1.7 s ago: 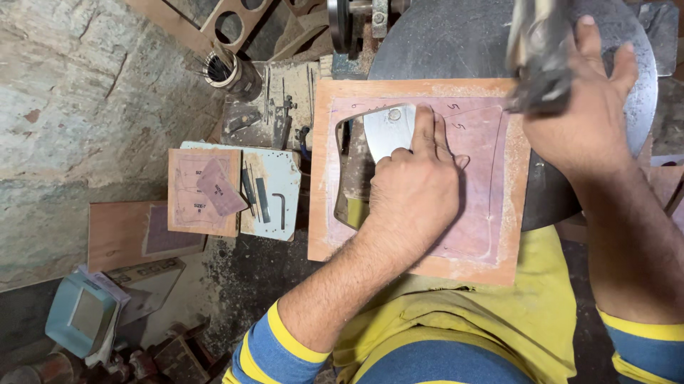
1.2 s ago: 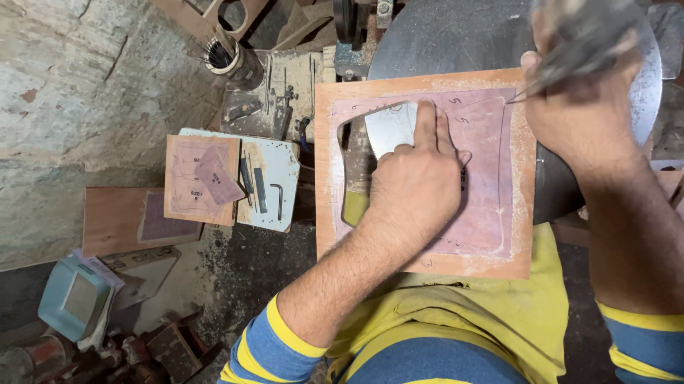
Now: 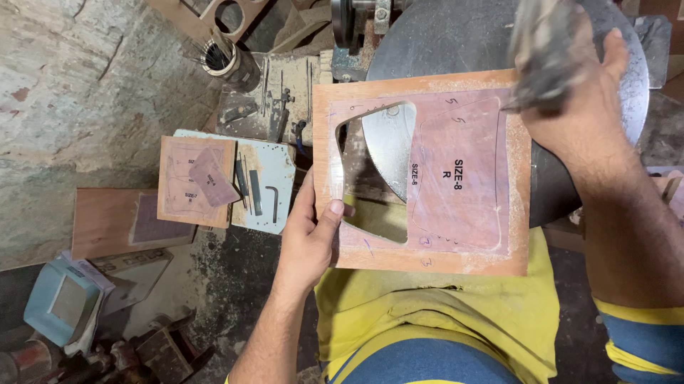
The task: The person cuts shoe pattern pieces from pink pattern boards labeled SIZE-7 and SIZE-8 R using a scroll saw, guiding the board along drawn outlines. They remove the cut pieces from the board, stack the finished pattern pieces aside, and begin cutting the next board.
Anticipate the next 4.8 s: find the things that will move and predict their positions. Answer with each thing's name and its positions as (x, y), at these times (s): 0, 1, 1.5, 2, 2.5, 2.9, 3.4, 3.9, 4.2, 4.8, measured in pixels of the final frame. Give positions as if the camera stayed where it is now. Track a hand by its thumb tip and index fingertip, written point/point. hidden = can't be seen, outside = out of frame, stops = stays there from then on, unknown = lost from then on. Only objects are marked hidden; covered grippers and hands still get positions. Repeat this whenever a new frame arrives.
SIZE-8 wooden pattern board with cut-outs: (421, 173) (422, 171) (423, 166) (422, 161) (423, 156) (424, 152) (424, 143) (427, 135) stops
left hand: (340, 202)/(324, 164) (340, 197)/(325, 159) (340, 193)/(325, 156) (340, 189)/(324, 153) (341, 185)/(327, 149) (342, 179)/(326, 143) (343, 170)/(328, 137) (345, 162)/(328, 127) (346, 159)/(324, 122) (496, 251)/(469, 171)
right hand: (523, 81)/(530, 50) (526, 85)/(536, 42) (528, 60)/(544, 19) (523, 76)/(539, 31) (518, 53)/(549, 12) (545, 47)/(546, 21) (533, 57)/(549, 29) (555, 32)/(573, 17) (594, 10)/outside outside

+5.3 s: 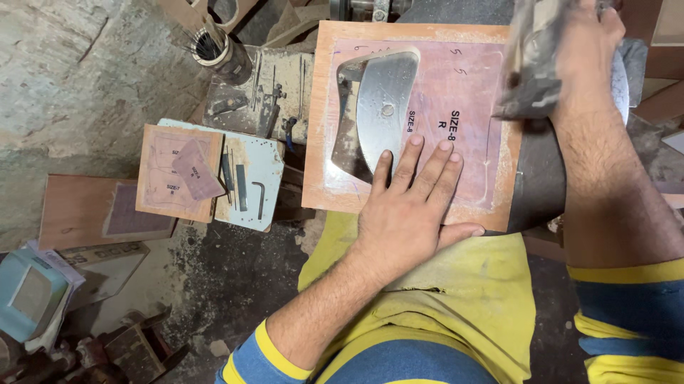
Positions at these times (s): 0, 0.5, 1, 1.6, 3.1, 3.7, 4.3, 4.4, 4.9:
SIZE-8 wooden pattern board with cut-outs: (415, 123) (414, 115) (417, 111) (418, 108) (427, 93) (430, 91) (425, 89) stops
left hand: (477, 234)/(453, 158) (475, 232)/(454, 154) (476, 227)/(455, 150) (478, 221)/(457, 145) (481, 211)/(468, 130) (484, 210)/(470, 129) (476, 201)/(463, 125) (474, 199)/(459, 126) (474, 192)/(459, 120)
right hand: outside/(608, 7) outside/(605, 7) (588, 1)/(587, 11) (564, 13)/(571, 5) (597, 3)/(583, 10) (596, 3)/(582, 12) (633, 18)/(611, 34) (632, 52)/(619, 71) (552, 137)/(555, 113)

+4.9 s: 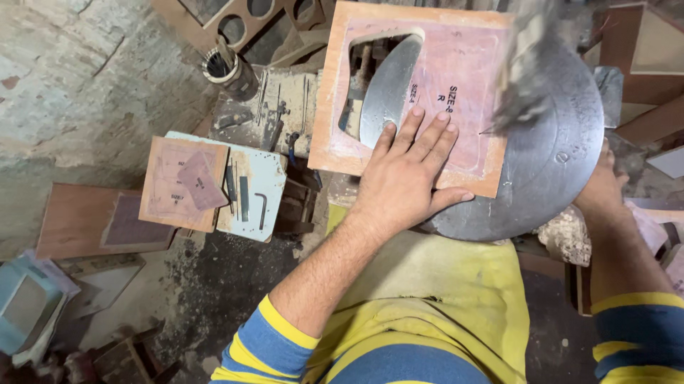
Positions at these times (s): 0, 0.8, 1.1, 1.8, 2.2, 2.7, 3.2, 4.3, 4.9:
SIZE-8 wooden pattern board with cut-outs: (415, 96) (420, 96) (420, 94) (452, 79) (444, 84) (458, 93) (468, 99) (436, 113) (434, 108)
pink SIZE-8 R pattern piece: hidden hidden hidden (456, 87) (440, 81) (252, 189) (214, 181) (403, 124) (403, 124)
left hand: (469, 198)/(451, 127) (405, 148)/(385, 100) (338, 136)/(338, 126) (453, 151)/(432, 105) (468, 131)/(417, 74) (281, 198)/(239, 204) (248, 185)/(197, 193) (513, 138)/(499, 103) (504, 131)/(495, 129)
right hand: (543, 149)/(545, 126) (595, 160)/(609, 142) (465, 197)/(498, 153) (486, 186)/(505, 158) (494, 188)/(513, 162) unknown

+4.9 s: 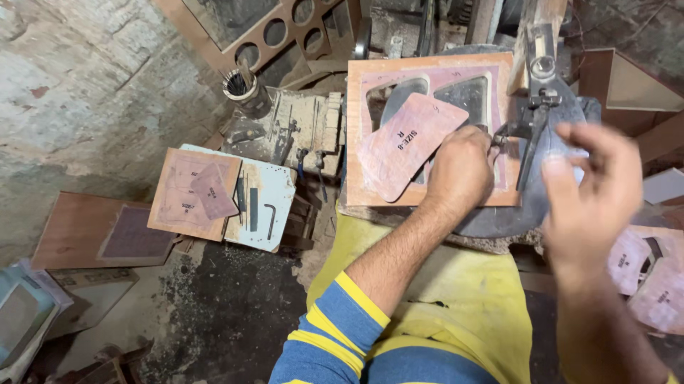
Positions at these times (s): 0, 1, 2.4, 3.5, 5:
SIZE-8 wooden pattern board with cut-outs: (433, 130) (431, 130) (393, 162) (387, 173) (428, 178)
pink SIZE-8 R pattern piece: (409, 143) (409, 143) (370, 183) (423, 139) (456, 141)
left hand: (495, 151)/(487, 150) (497, 158)/(500, 129) (350, 219)/(321, 191) (381, 151)/(421, 105) (240, 196)/(187, 193)
right hand: (544, 158)/(574, 129) outside/(606, 87) (470, 209)/(474, 191) (471, 204)/(473, 193) (512, 223)/(510, 207)

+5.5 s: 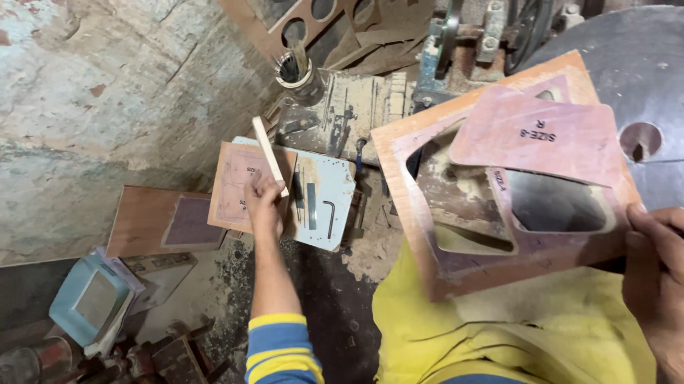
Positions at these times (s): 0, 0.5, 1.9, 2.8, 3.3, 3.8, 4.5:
SIZE-8 wooden pattern board with cut-outs: (502, 181) (495, 177) (496, 180) (513, 268) outside outside outside
pink SIZE-8 R pattern piece: (537, 137) (518, 126) (515, 129) (535, 228) outside outside outside
pink SIZE-8 R pattern piece: (269, 157) (515, 268) (496, 241) (493, 326) outside outside outside
left hand: (283, 180)/(259, 168) (423, 268)/(458, 186) (427, 242)/(392, 190) (416, 337)/(420, 301) (579, 377)/(577, 344) (562, 352)/(556, 324) (495, 318)/(486, 296)
right hand: (639, 232)/(634, 219) (626, 227)/(622, 214) (535, 278)/(629, 211) (639, 356)/(625, 319) outside outside outside

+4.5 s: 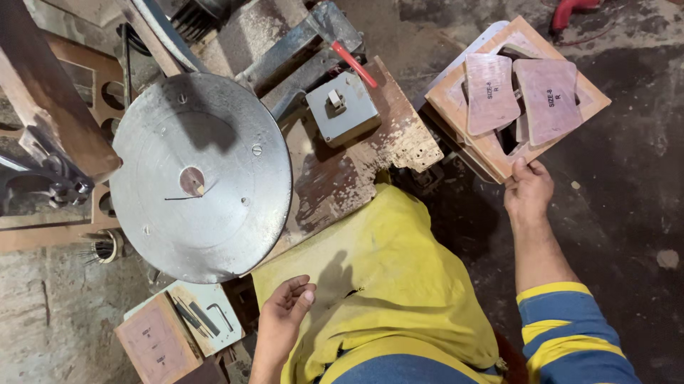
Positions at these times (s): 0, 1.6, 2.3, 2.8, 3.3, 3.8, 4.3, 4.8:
pink SIZE-8 R pattern piece: (549, 99) hidden hidden hidden (425, 142) stops
SIZE-7 wooden pattern board: (157, 341) (157, 341) (138, 341) (140, 285) (211, 191) (232, 137) (231, 134) (231, 130)
left hand: (311, 294)/(307, 280) (189, 343)/(189, 358) (145, 365)/(153, 361) outside/(166, 359) (185, 312)/(203, 289) (182, 206)/(207, 169) (194, 198)/(216, 163) (199, 196)/(223, 164)
right hand: (519, 146)/(518, 143) (379, 208)/(387, 203) (366, 205)/(378, 197) (268, 210)/(274, 195) (275, 184)/(261, 175) (308, 157)/(292, 139) (293, 161)/(282, 149) (292, 163)/(280, 151)

